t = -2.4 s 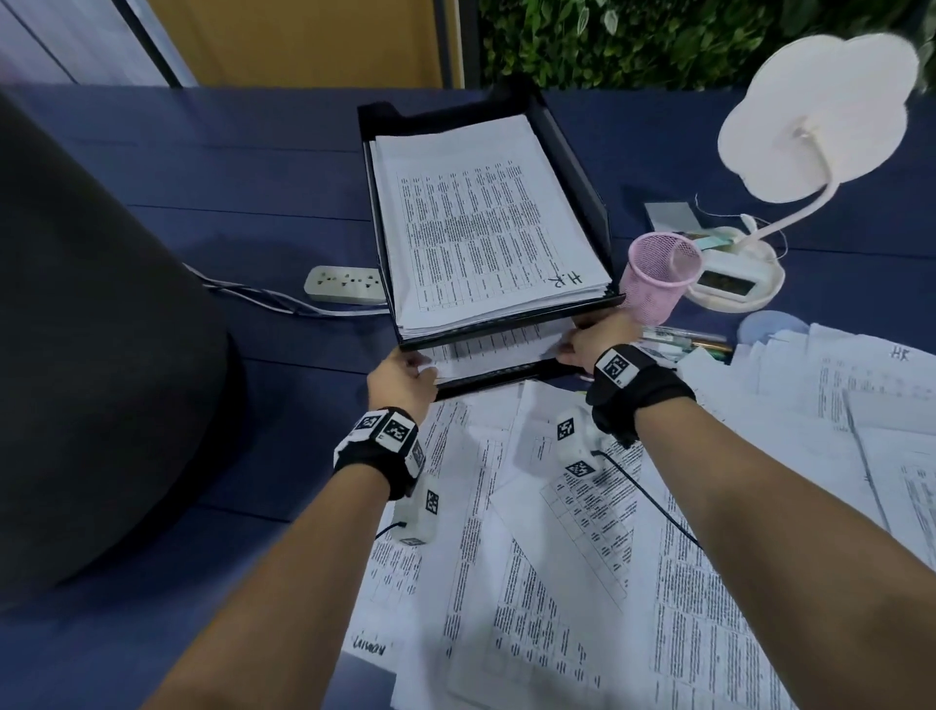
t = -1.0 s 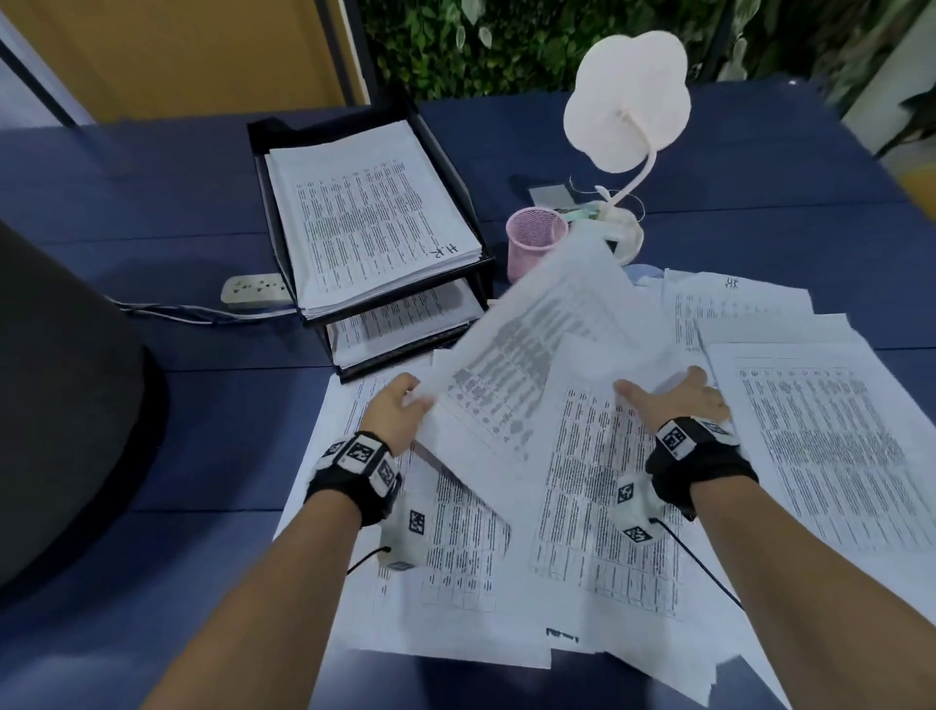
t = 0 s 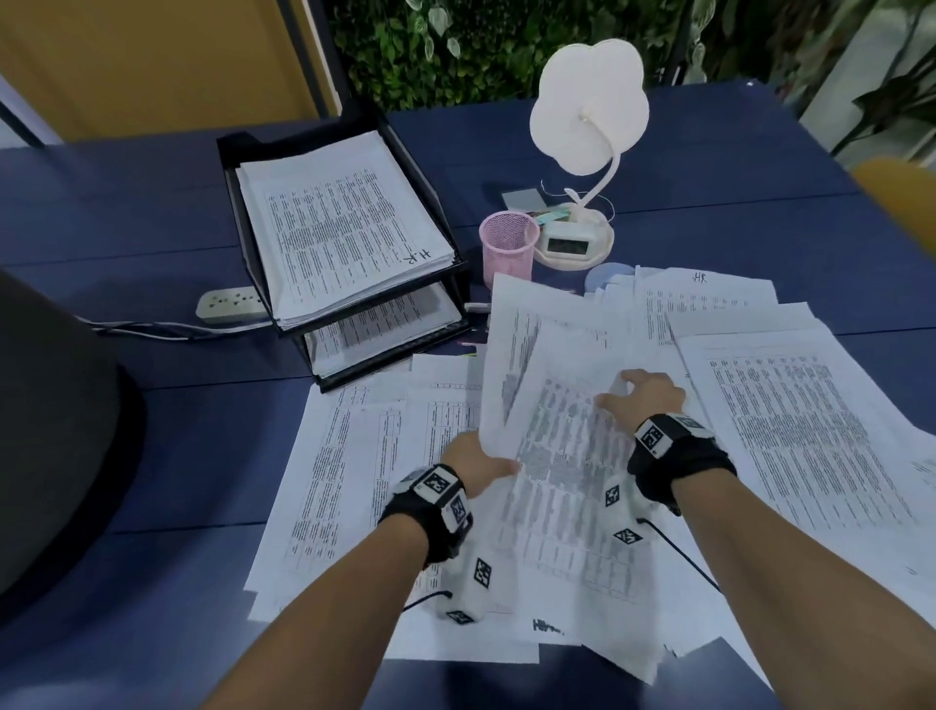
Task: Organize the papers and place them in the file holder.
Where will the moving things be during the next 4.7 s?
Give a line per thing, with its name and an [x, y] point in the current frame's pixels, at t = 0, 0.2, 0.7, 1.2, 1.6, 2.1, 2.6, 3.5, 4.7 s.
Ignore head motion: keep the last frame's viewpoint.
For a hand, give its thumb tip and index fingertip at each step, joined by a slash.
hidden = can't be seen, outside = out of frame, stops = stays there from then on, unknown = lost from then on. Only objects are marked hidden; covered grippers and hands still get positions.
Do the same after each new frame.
bundle of printed table sheets: [560, 461] [522, 454] [524, 443] [513, 446] [520, 434] [496, 256] [501, 292] [489, 288] [362, 200]
left hand: [520, 466]/[500, 454] [471, 443]/[442, 426] [470, 423]/[461, 400] [459, 409]/[429, 402] [460, 408]/[457, 397] [429, 302]/[390, 268] [415, 298]/[385, 270] [429, 325]/[402, 306] [320, 333]/[306, 287]
right hand: [597, 395]/[624, 376] [589, 394]/[634, 389] [590, 383]/[640, 362] [576, 400]/[599, 388] [591, 418]/[602, 409] [580, 283]/[593, 254] [573, 306]/[576, 270] [561, 329]/[571, 296] [477, 288]/[461, 266]

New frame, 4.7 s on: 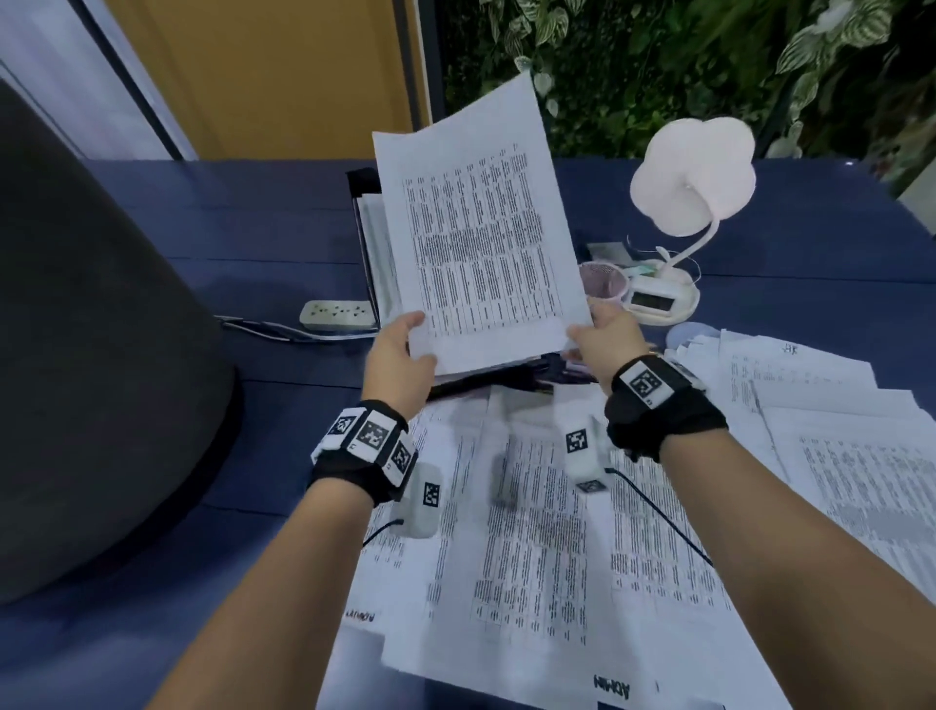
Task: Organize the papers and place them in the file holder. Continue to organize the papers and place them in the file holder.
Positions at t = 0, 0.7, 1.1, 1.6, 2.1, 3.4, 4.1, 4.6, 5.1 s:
bundle of printed table sheets: [477, 239] [443, 253] stops
bundle of printed sheets with blue mark: [870, 512] [870, 512] [870, 512] [870, 512] [870, 512] [870, 512] [920, 530] [921, 530] outside
left hand: [427, 353]/[420, 310] [410, 318]/[411, 317] [423, 327]/[416, 314] [495, 402]/[471, 352] [633, 490]/[587, 430] [649, 495]/[584, 429] [680, 495]/[631, 472] [685, 488]/[630, 460] [684, 487]/[620, 435]
right hand: [574, 331]/[560, 309] [531, 290]/[534, 273] [549, 314]/[547, 304] [666, 450]/[661, 437] [794, 506]/[818, 474] [767, 476]/[755, 467] [865, 467]/outside [890, 465]/outside outside

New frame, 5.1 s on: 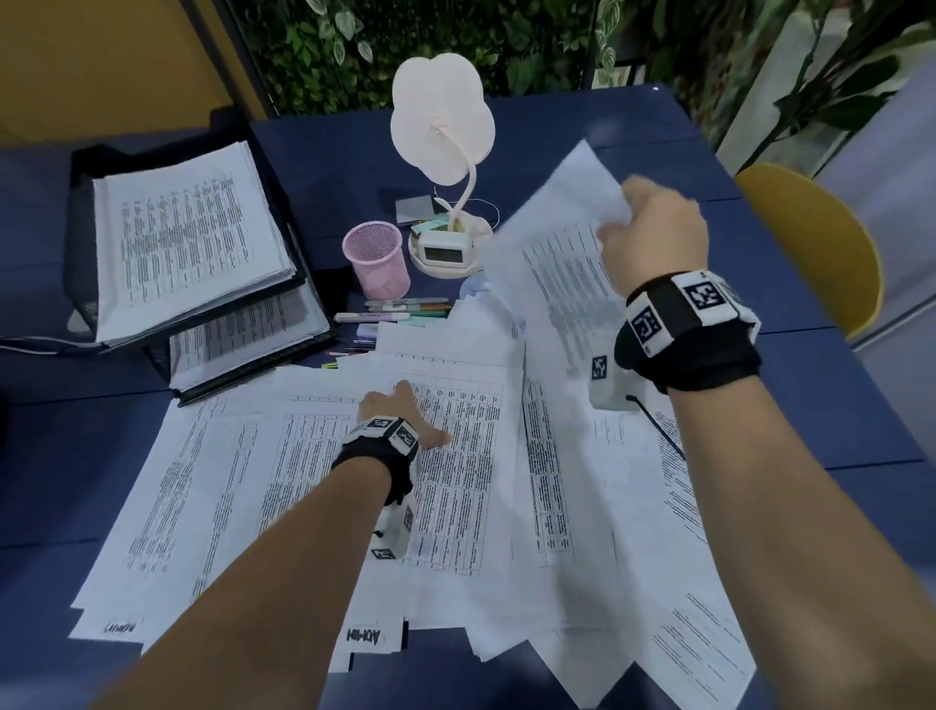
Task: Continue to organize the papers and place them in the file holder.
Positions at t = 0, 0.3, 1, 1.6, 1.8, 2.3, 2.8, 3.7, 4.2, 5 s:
bundle of printed sheets with blue mark: [573, 293] [500, 269] [454, 440] [453, 449] [452, 454] [411, 392] [392, 393] [394, 423] [319, 329] [276, 332]
left hand: [452, 436]/[402, 396] [413, 358]/[391, 361] [372, 424]/[348, 421] [352, 407]/[337, 392] [331, 397]/[335, 397] [334, 406]/[332, 395] [322, 403]/[329, 398] [334, 430]/[333, 411] [244, 347]/[237, 330] [208, 370]/[201, 348]
right hand: [622, 223]/[625, 220] [562, 188]/[572, 165] [534, 412]/[541, 384] [529, 384]/[509, 372] [534, 383]/[524, 379] [469, 371]/[494, 361] [447, 460]/[461, 427] [455, 382]/[471, 372] [382, 312]/[376, 290] [365, 394]/[374, 373]

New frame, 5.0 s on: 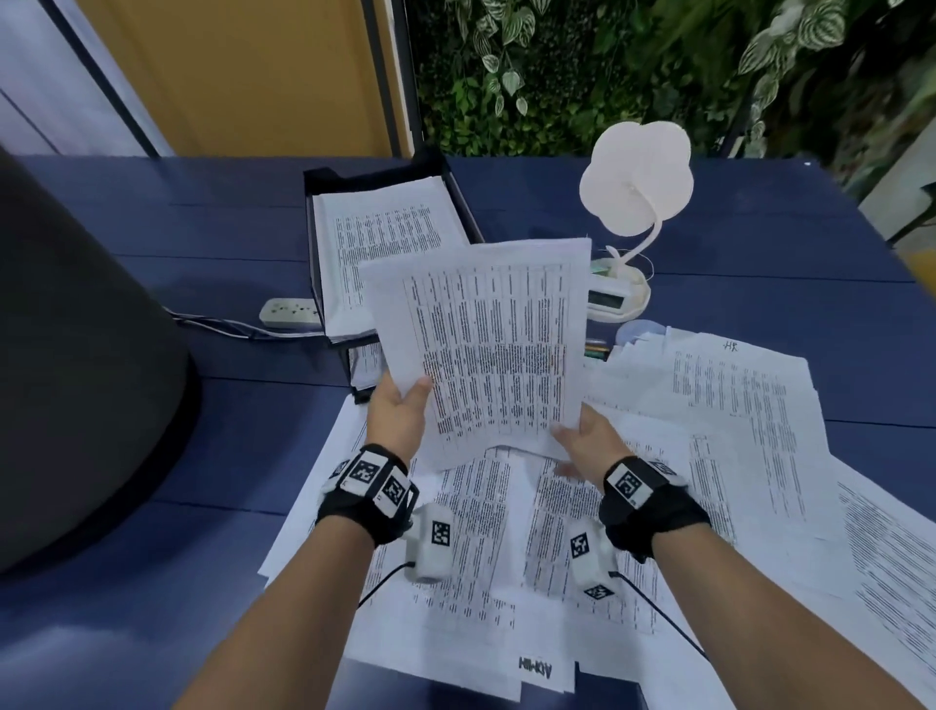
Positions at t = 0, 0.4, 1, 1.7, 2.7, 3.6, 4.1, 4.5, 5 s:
bundle of printed sheets with blue mark: [486, 351] [417, 252] [388, 249] [393, 255] stops
bundle of printed table sheets: [585, 534] [585, 534] [585, 534] [584, 512] [610, 433] [600, 330] [573, 323] [522, 439] [452, 435]
left hand: [427, 377]/[416, 355] [365, 341]/[355, 307] [354, 315]/[341, 312] [503, 420]/[499, 392] [540, 407]/[534, 384] [516, 354]/[481, 333] [494, 352]/[487, 336] [461, 437]/[445, 427] [413, 430]/[404, 432]
right hand: [552, 422]/[552, 403] [497, 318]/[493, 309] [468, 287]/[475, 289] [631, 440]/[636, 435] [669, 419]/[677, 411] [642, 376]/[637, 340] [621, 391]/[616, 383] [595, 459]/[599, 449] [544, 437]/[541, 432]

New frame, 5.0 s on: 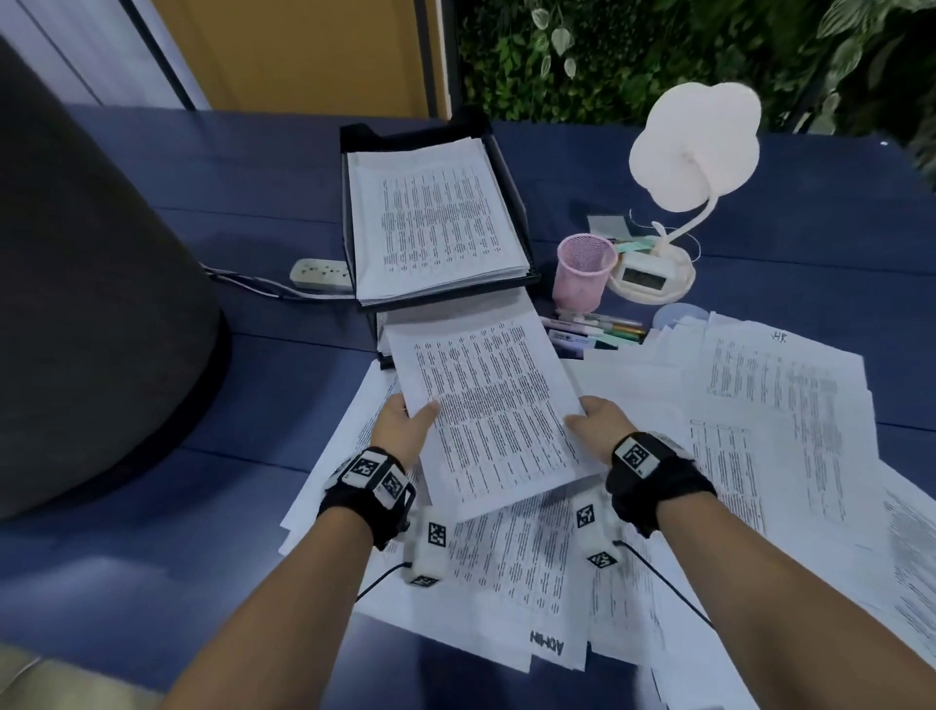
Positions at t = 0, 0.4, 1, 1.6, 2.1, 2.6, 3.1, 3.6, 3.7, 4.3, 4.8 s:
bundle of printed table sheets: [484, 405] [422, 337] [401, 279] [408, 273] [447, 307] stops
printed sheets marked ADMIN: [505, 556] [505, 556] [505, 556] [505, 556] [503, 497] [521, 515] [532, 478] [544, 369] [550, 333] [531, 286] [470, 191]
left hand: [437, 400]/[428, 400] [414, 424]/[407, 411] [387, 343]/[377, 334] [392, 355]/[385, 340] [463, 415]/[443, 395] [475, 425]/[470, 419] [475, 393]/[467, 392] [481, 354]/[476, 338] [477, 330]/[465, 310] [464, 332]/[444, 320] [406, 316]/[390, 273]
right hand: [572, 416]/[568, 411] [523, 353]/[526, 358] [511, 321]/[510, 310] [527, 319]/[520, 319] [598, 396]/[590, 389] [605, 443]/[613, 411] [613, 416]/[614, 425] [608, 373]/[611, 359] [610, 350]/[614, 330] [587, 387]/[606, 391] [551, 298]/[547, 296]

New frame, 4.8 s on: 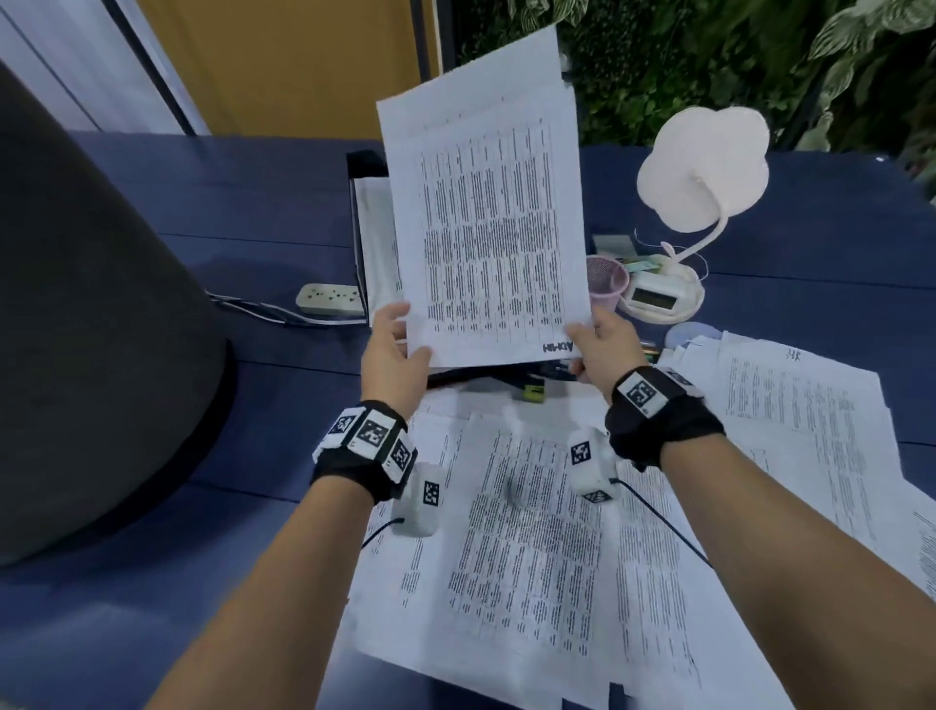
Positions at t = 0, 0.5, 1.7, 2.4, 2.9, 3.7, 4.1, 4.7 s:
printed sheets marked ADMIN: [487, 220] [431, 212] [446, 243] stops
bundle of printed table sheets: [529, 542] [529, 542] [529, 542] [536, 541] [530, 529] [528, 510] [544, 389] [538, 336]
left hand: [422, 346]/[406, 302] [385, 306]/[383, 277] [462, 431]/[454, 386] [461, 463]/[421, 414] [463, 409]/[450, 396] [482, 444]/[466, 424] [489, 357]/[476, 335] [467, 340]/[458, 319]
right hand: [569, 324]/[563, 321] [527, 278]/[521, 269] [603, 426]/[604, 415] [591, 495]/[604, 435] [589, 491]/[604, 428] [588, 473]/[625, 426] [603, 372]/[603, 355] [588, 392]/[591, 360]

